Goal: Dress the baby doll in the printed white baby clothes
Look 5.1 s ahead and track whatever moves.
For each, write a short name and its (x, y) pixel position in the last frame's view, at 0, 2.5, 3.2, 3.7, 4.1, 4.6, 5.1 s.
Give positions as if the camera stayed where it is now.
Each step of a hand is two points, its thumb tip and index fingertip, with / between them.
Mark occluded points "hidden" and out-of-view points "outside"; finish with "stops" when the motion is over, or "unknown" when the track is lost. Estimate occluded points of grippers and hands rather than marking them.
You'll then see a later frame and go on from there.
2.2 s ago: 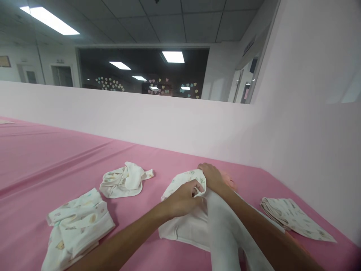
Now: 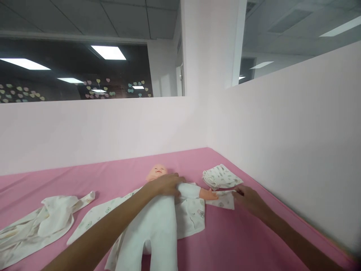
baby doll with white body: (157, 213) (155, 218) (150, 223) stops
printed white baby shirt: (180, 211) (187, 208) (173, 205) (152, 208) (150, 210) (155, 207) (154, 208)
left hand: (180, 195)/(186, 186) (195, 193)/(191, 188) (170, 190)/(171, 187) (126, 207)/(119, 221) (145, 205)/(146, 201) (148, 186)/(150, 190) (147, 183)/(150, 184)
right hand: (234, 191)/(239, 197) (205, 178)/(205, 174) (193, 205)/(190, 186) (180, 206)/(188, 212) (159, 204)/(162, 198) (163, 181)/(161, 187) (158, 179)/(161, 184)

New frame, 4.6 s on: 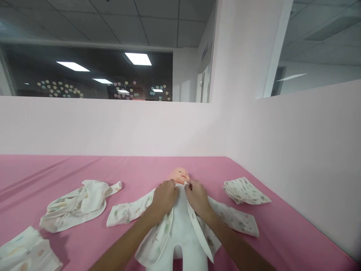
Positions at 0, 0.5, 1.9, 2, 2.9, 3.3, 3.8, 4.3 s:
left hand: (173, 187)/(174, 192) (173, 184)/(175, 185) (175, 184)/(174, 181) (175, 185)/(173, 181) (168, 200)/(164, 200) (168, 197)/(168, 202) (174, 194)/(170, 200) (175, 197)/(174, 202)
right hand: (188, 185)/(186, 191) (185, 182)/(187, 188) (182, 189)/(179, 195) (183, 190)/(179, 196) (193, 205)/(196, 203) (197, 205)/(200, 204) (190, 191)/(189, 196) (187, 194)/(183, 199)

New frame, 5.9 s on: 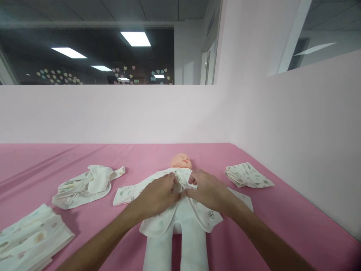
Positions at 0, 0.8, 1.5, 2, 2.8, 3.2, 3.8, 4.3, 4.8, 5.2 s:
left hand: (178, 192)/(175, 189) (156, 198)/(156, 195) (172, 180)/(170, 186) (176, 180)/(173, 186) (182, 175)/(187, 182) (183, 177)/(183, 186) (182, 181)/(181, 187) (165, 216)/(164, 211) (158, 224)/(159, 216) (163, 202)/(158, 202)
right hand: (191, 189)/(193, 187) (199, 201)/(197, 196) (190, 175)/(191, 182) (187, 177)/(185, 182) (192, 181)/(194, 192) (190, 180)/(185, 188) (191, 183)/(198, 192) (200, 214)/(204, 211) (191, 223)/(196, 227) (194, 234)/(199, 240)

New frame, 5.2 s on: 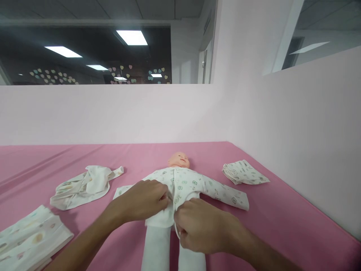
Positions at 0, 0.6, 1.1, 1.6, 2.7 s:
printed white baby pants: (244, 173) (244, 173) (246, 172) (229, 168) (230, 233)
left hand: (161, 200)/(156, 200) (158, 230)/(159, 221) (160, 211)/(157, 210) (176, 185)/(173, 185) (132, 174)/(138, 185)
right hand: (191, 230)/(196, 235) (202, 185)/(208, 185) (227, 173)/(225, 170) (229, 157)/(228, 151) (250, 154)/(232, 150)

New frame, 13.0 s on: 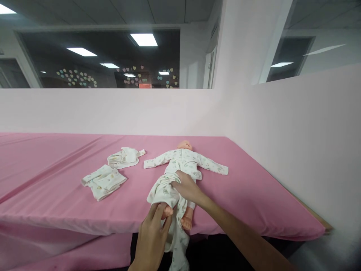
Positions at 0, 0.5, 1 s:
left hand: (170, 213)/(171, 210) (164, 218)/(166, 211) (173, 221)/(172, 198)
right hand: (176, 182)/(178, 182) (176, 170)/(175, 169) (193, 192)/(192, 188)

